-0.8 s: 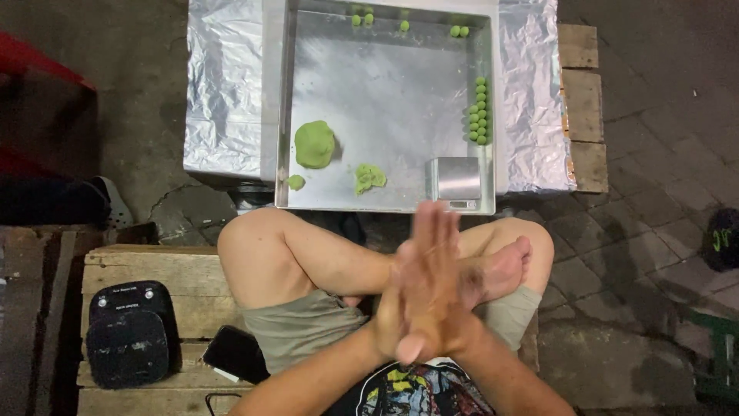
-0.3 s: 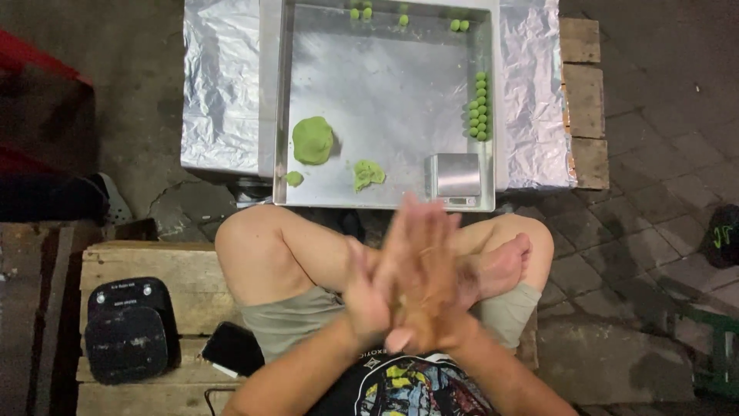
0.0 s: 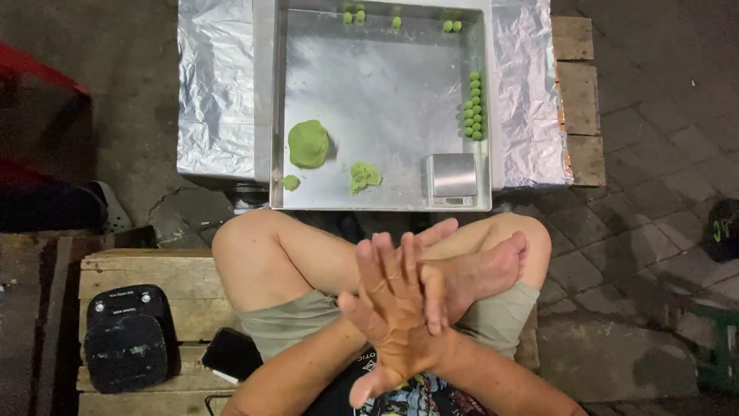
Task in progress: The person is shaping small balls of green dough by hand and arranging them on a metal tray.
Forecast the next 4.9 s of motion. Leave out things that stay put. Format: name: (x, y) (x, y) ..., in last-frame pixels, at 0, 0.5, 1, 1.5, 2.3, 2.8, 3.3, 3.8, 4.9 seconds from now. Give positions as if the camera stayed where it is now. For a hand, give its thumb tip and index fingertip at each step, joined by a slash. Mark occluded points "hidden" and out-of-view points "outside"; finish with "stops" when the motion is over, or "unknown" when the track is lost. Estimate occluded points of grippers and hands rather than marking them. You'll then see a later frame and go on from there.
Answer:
small green dough piece: hidden hidden (374, 275) (391, 264) (405, 258) (407, 274) (405, 271) (407, 275) (409, 267)
left hand: (337, 254)/(395, 193) (350, 269)/(412, 238) (339, 209)/(406, 175) (370, 223)/(404, 197) (411, 269)/(407, 259) (408, 274)/(406, 271) (406, 273)/(403, 268) (404, 270)/(405, 264) (405, 273)/(406, 262)
right hand: (357, 402)/(344, 297) outside/(319, 311) (406, 278)/(403, 225) (392, 268)/(398, 259) (424, 263)/(423, 258) (415, 274)/(416, 268) (411, 278)/(417, 261) (417, 273)/(420, 268) (419, 271)/(424, 263)

